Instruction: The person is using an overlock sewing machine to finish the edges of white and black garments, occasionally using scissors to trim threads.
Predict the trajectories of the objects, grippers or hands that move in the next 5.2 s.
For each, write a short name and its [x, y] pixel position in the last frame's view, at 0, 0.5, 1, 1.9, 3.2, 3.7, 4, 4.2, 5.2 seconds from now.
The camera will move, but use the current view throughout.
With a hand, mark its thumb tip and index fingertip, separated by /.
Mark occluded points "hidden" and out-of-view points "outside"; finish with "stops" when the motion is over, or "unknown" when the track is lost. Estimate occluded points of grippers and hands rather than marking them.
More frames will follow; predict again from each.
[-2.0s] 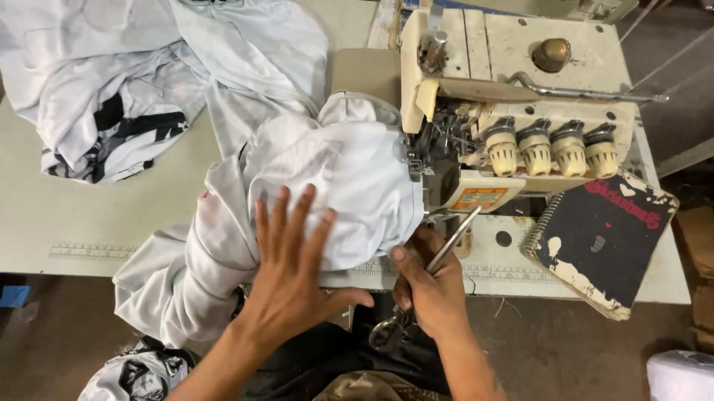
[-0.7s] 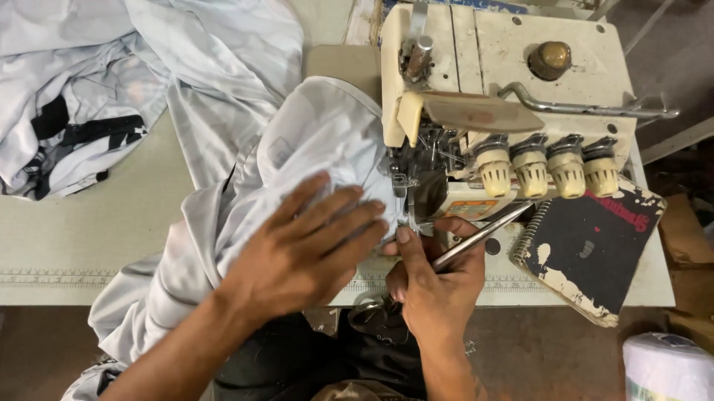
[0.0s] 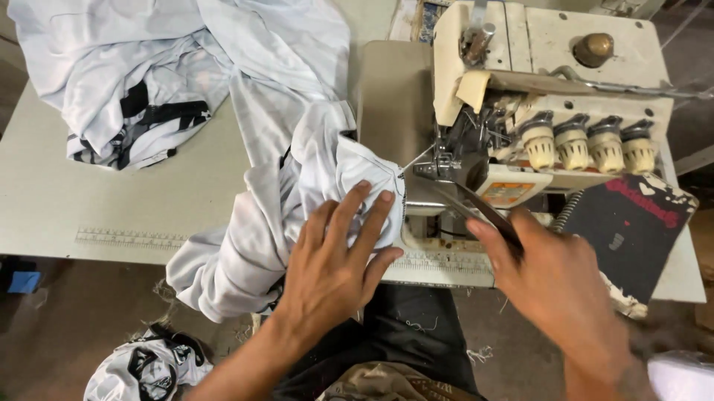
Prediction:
metal scissors: [482, 214] [442, 206] [396, 226] [281, 253] [477, 265] [466, 301] [461, 305] [464, 297] [464, 288]
white jersey with black collar and patterned trim: [296, 212] [286, 221] [176, 170] [206, 271] [309, 209] [323, 231] [329, 227] [328, 220] [318, 205]
left hand: [401, 248]/[386, 196] [257, 202]/[247, 199] outside [130, 212]/[165, 203] [432, 200]/[435, 164] [261, 284]/[299, 222] [240, 245]/[274, 196] [253, 213]/[235, 162] [198, 211]/[187, 166]
right hand: [475, 236]/[517, 243] [410, 249]/[437, 213] [308, 249]/[332, 233] [223, 299]/[220, 195] [435, 239]/[434, 251] [437, 287]/[436, 301] [426, 283]/[434, 290] [425, 275]/[433, 279] [429, 271]/[434, 264]

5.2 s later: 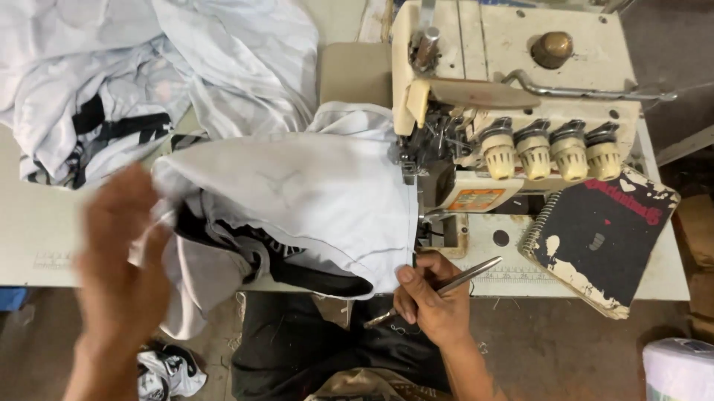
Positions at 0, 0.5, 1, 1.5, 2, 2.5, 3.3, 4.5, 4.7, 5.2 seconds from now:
metal scissors: [438, 290] [437, 287] [434, 285] [437, 272] [435, 281] [448, 270] [414, 323] [320, 289] [283, 286] outside
white jersey with black collar and patterned trim: [284, 212] [276, 209] [270, 212] [262, 186] [262, 195] [246, 210] [206, 210] [150, 270] [149, 250] [72, 318]
left hand: [159, 223]/[140, 178] [197, 240]/[201, 187] [251, 300]/[204, 191] [287, 234]/[251, 146] [380, 285]/[391, 229] [369, 263]/[386, 247] [363, 235]/[352, 178] [119, 246]/[150, 216] [211, 281]/[229, 279] [68, 161]/[44, 161]
right hand: [404, 274]/[408, 267] [400, 272]/[407, 272] [400, 270]/[404, 266] [402, 250]/[409, 244] [396, 253]/[401, 253] [402, 237]/[420, 210] [408, 326]/[392, 345] [293, 314]/[313, 263] [254, 324]/[265, 297] outside/[213, 359]

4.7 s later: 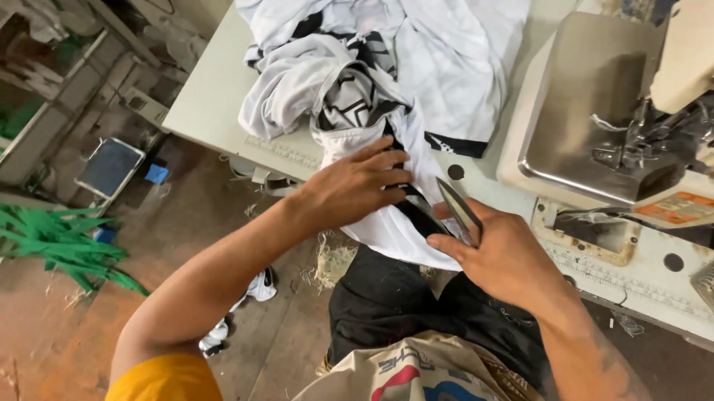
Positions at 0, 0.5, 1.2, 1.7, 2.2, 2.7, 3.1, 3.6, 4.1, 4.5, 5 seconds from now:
metal scissors: [463, 217] [458, 305] [632, 271] [610, 290] [597, 297] [606, 284] [593, 284] [593, 281] [601, 279] [595, 278] [620, 306]
white jersey with black collar and patterned trim: [357, 150] [343, 171] [400, 163] [412, 163] [422, 158] [405, 160] [395, 165] [402, 167] [409, 167] [415, 163] [416, 184]
left hand: [386, 195]/[403, 198] [454, 32]/[442, 27] [598, 204]/[621, 168] [551, 244]/[567, 121] [419, 115]/[465, 63] [433, 202]/[459, 162] [407, 233]/[440, 139] [414, 201]/[438, 140] [426, 176]/[437, 148] [427, 84]/[419, 92] [544, 255]/[583, 260]
right hand: [431, 239]/[436, 223] [393, 321]/[391, 254] [588, 232]/[570, 241] [578, 251]/[568, 267] [562, 260]/[558, 280] [572, 249]/[569, 264] [556, 254]/[563, 268] [559, 253]/[570, 259] [566, 250]/[568, 269] [563, 247]/[569, 269] [577, 258]/[567, 277]

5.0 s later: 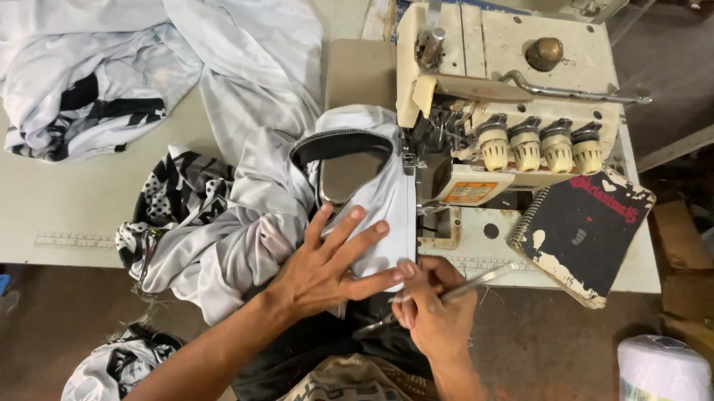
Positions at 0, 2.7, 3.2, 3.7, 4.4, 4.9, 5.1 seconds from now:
metal scissors: [446, 296] hidden [154, 400] [301, 334] [439, 271] stops
white jersey with black collar and patterned trim: [273, 223] [143, 362] stops
white jersey with black trim and red logo: [266, 78] [147, 298] outside outside [277, 174] [290, 193] [297, 218]
left hand: [381, 269]/[400, 270] [205, 228]/[213, 216] outside unknown
right hand: [405, 263]/[403, 283] [384, 268]/[381, 225] outside [274, 249]/[282, 254] [405, 242]/[396, 253] [405, 257]/[404, 266] [406, 258]/[408, 263]

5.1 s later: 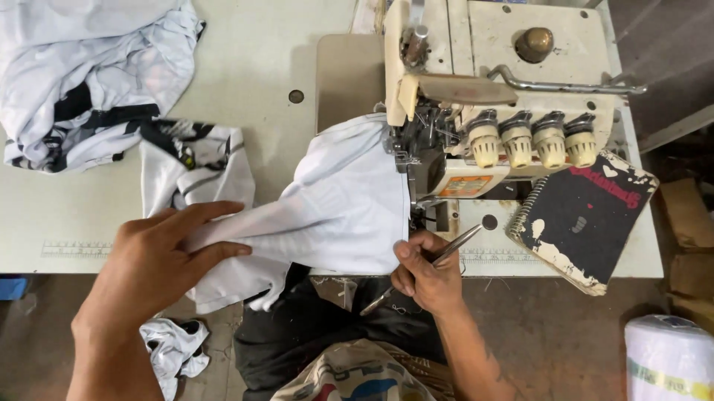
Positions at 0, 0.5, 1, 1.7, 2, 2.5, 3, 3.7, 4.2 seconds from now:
metal scissors: [431, 263] [428, 257] [428, 258] [423, 260] [437, 267] [434, 294] [441, 237] [430, 222] [423, 185]
white jersey with black trim and red logo: [284, 217] [285, 198] [275, 196] [268, 194] [254, 219] [261, 216] [265, 196] [254, 224] [259, 222]
left hand: [241, 250]/[236, 205] [189, 222]/[220, 183] [184, 210]/[199, 178] [210, 234]/[178, 148] [393, 299]/[386, 202] [386, 282]/[385, 256] [372, 223]/[393, 210] [361, 253]/[352, 204] [264, 259]/[247, 231]
right hand: [400, 249]/[403, 254] [396, 245]/[403, 254] [397, 247]/[402, 255] [392, 244]/[410, 262] [397, 243]/[402, 245] [398, 263]/[404, 257] [405, 211]/[422, 201] [421, 241]/[436, 242] [425, 199]/[460, 213]

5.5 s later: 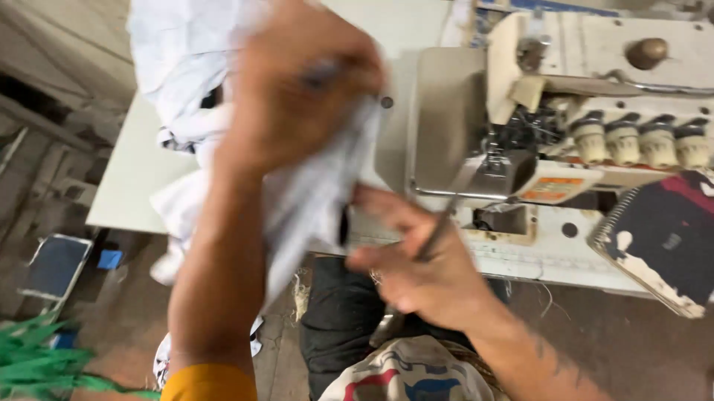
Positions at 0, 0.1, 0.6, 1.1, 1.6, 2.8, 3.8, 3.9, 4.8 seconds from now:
metal scissors: [430, 243] [506, 228] [529, 248] [524, 256] [531, 246] [515, 256] [511, 260] stops
white jersey with black trim and red logo: [301, 200] [316, 190] [376, 185] [376, 181] [376, 185] [386, 203] [384, 199] stops
left hand: [368, 74]/[365, 71] [471, 158]/[466, 135] [482, 200]/[482, 177] [492, 206]/[496, 178] [486, 185]/[491, 153] [317, 202]/[328, 196] [316, 200]/[350, 184] [316, 204]/[351, 187] [346, 230]/[338, 166]
right hand: [360, 257]/[344, 206] [445, 222]/[441, 193] [484, 228]/[483, 250] [480, 232]/[493, 208] [490, 221]/[506, 194] [482, 240]/[489, 253] [477, 250]/[494, 256] [477, 250]/[490, 253] [474, 248]/[484, 259]

